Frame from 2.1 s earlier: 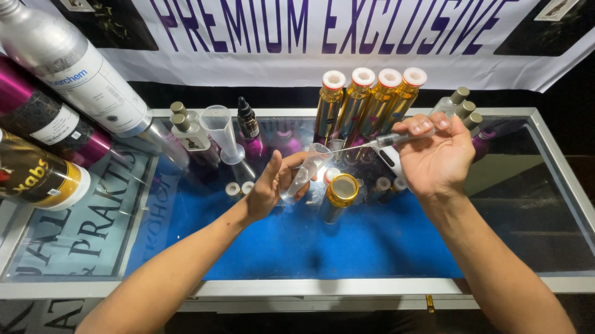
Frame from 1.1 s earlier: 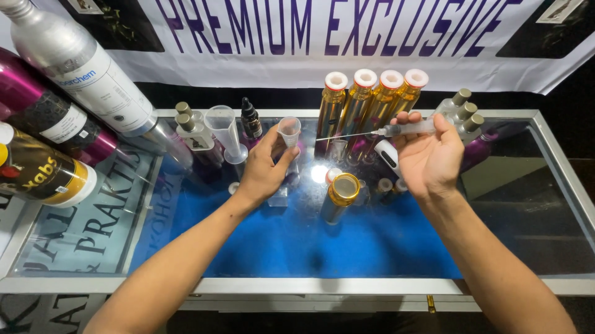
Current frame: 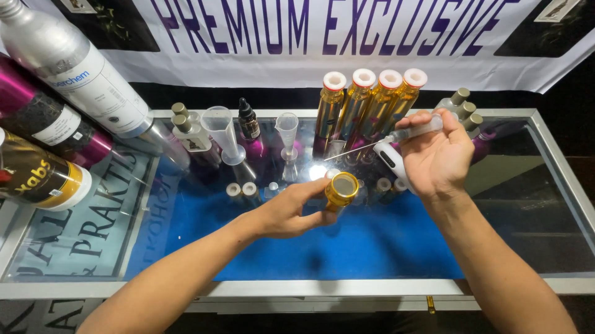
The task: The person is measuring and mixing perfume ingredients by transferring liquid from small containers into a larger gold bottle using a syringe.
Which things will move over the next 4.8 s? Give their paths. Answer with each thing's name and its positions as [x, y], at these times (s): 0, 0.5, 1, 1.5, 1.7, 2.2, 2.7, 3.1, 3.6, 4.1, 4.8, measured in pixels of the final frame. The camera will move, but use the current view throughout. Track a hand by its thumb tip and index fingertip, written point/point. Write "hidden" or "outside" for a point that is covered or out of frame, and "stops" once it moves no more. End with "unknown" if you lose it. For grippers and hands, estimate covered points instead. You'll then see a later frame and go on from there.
clear syringe with long needle: [415, 131] [415, 131] [416, 140] [412, 142] [412, 142] [385, 158] [364, 173] hidden hidden hidden [364, 182]
gold bottle: [339, 195] [311, 191] [316, 197] [317, 199] [316, 199] [310, 179] [319, 171] [321, 175] [330, 182] stops
white cap with red rim: [332, 173] [332, 173] [332, 173] [332, 173] [332, 173] [332, 173] [332, 173] [344, 162] [364, 144] [340, 168] [340, 169]
left hand: [339, 214]/[346, 198] [310, 196]/[325, 197] [317, 193]/[328, 206] [318, 195]/[328, 208] [318, 193]/[326, 209] [311, 187]/[325, 167] [322, 184]/[327, 156] [321, 189]/[327, 157] [332, 196]/[337, 164] [335, 199]/[342, 166] [337, 198]/[345, 167]
right hand: [448, 113]/[436, 114] [451, 114]/[445, 107] [462, 113]/[435, 107] [449, 116]/[441, 112] [447, 118]/[441, 116] [375, 141]/[375, 107] [364, 179]/[355, 155] [333, 189]/[336, 175] [360, 154]/[367, 122] [339, 188]/[339, 171] [340, 186]/[352, 149]

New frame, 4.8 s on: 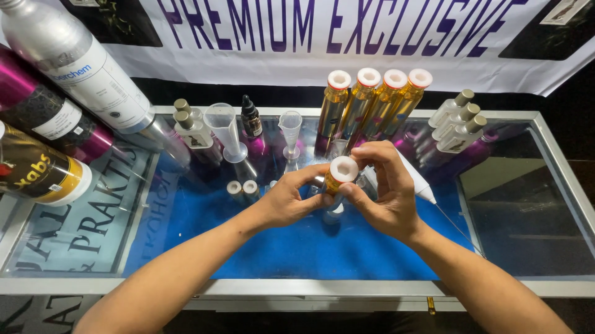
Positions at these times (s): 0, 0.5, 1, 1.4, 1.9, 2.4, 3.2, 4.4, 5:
left hand: [339, 198]/[348, 167] [339, 199]/[346, 164] [339, 198]/[347, 167] [339, 198]/[346, 172] [340, 198]/[347, 174] [340, 198]/[346, 174] [341, 200]/[348, 169] [338, 204]/[343, 168] [337, 205]/[339, 180]
right hand: [343, 186]/[356, 149] [362, 176]/[340, 141] [346, 189]/[350, 151] [358, 179]/[335, 150] [358, 178]/[335, 148] [350, 183]/[334, 148] [345, 188]/[342, 156] [340, 188]/[348, 156] [353, 189]/[346, 169]

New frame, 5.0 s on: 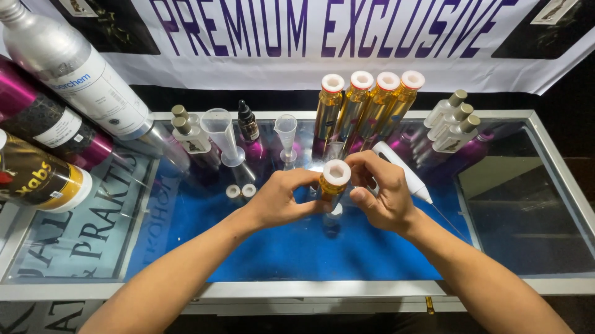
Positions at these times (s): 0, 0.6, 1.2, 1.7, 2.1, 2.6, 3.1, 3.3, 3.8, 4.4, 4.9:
small clear measuring cup: [286, 135] [286, 135] [286, 135] [265, 134] [264, 134] [264, 134] [264, 134] [264, 134] [264, 134] [265, 138] [286, 145]
gold bottle: [331, 189] [331, 192] [330, 195] [327, 197] [325, 188] [323, 176] [310, 126] [312, 124] [312, 113] stops
white cap with red rim: [337, 172] [335, 174] [336, 175] [334, 176] [332, 167] [326, 153] [310, 101] [311, 100] [309, 86] stops
left hand: [333, 206]/[335, 181] [327, 211]/[323, 187] [299, 185]/[291, 165] [298, 179]/[277, 153] [312, 172]/[308, 170] [328, 191]/[314, 168] [316, 142]/[296, 125] [317, 148]/[293, 138] [307, 136]/[294, 143] [271, 168]/[252, 171] [289, 161]/[281, 154]
right hand: [348, 190]/[342, 171] [319, 209]/[326, 181] [326, 215]/[335, 195] [323, 213]/[334, 200] [321, 203]/[331, 192] [325, 191]/[326, 176] [325, 191]/[324, 163] [324, 191]/[325, 161] [323, 194]/[323, 161] [323, 194]/[323, 162] [322, 189]/[324, 160]

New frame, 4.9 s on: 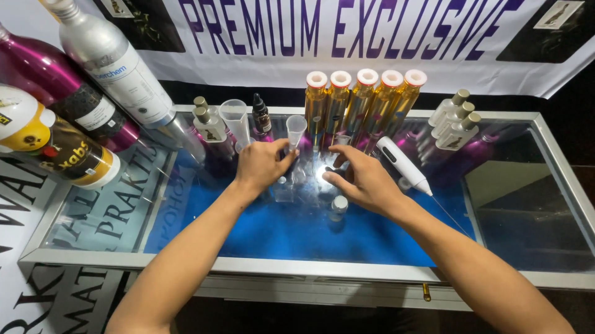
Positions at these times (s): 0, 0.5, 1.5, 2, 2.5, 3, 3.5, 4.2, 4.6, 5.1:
small clear measuring cup: [295, 135] [337, 150] [360, 130] [371, 121] [371, 117] [366, 122] stops
large clear measuring cup: [237, 124] [237, 124] [269, 130] [322, 148] [320, 150] [325, 152] stops
left hand: [297, 151]/[290, 145] [320, 170]/[317, 164] [284, 129]/[248, 119] [332, 159]/[321, 129] [319, 144]/[330, 133] [324, 148]/[336, 137] [327, 149]/[338, 144] stops
right hand: [327, 176]/[329, 150] [332, 164]/[335, 150] [349, 141]/[359, 117] [362, 132]/[380, 106] [372, 125]/[376, 104] [367, 128]/[366, 108] [367, 130]/[364, 110] stops

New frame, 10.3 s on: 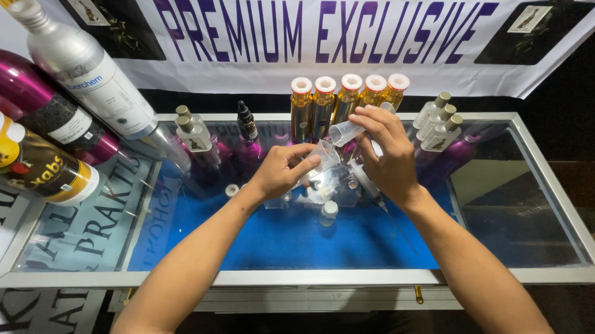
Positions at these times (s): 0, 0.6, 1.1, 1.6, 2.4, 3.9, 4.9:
small clear measuring cup: [351, 129] [350, 129] [348, 132] [345, 136] [359, 128] [333, 151] [321, 162]
large clear measuring cup: [318, 161] [318, 161] [318, 161] [318, 162] [309, 150] [248, 138] [247, 140]
left hand: [321, 158]/[327, 154] [321, 158]/[327, 155] [321, 158]/[327, 155] [322, 158]/[328, 155] [313, 156]/[309, 132] [265, 166]/[246, 153] [317, 178]/[309, 172]
right hand: [358, 131]/[350, 116] [358, 130]/[350, 116] [358, 131]/[348, 121] [354, 133]/[337, 128] [349, 141]/[363, 119] [327, 164]/[335, 143] [318, 175]/[320, 150]

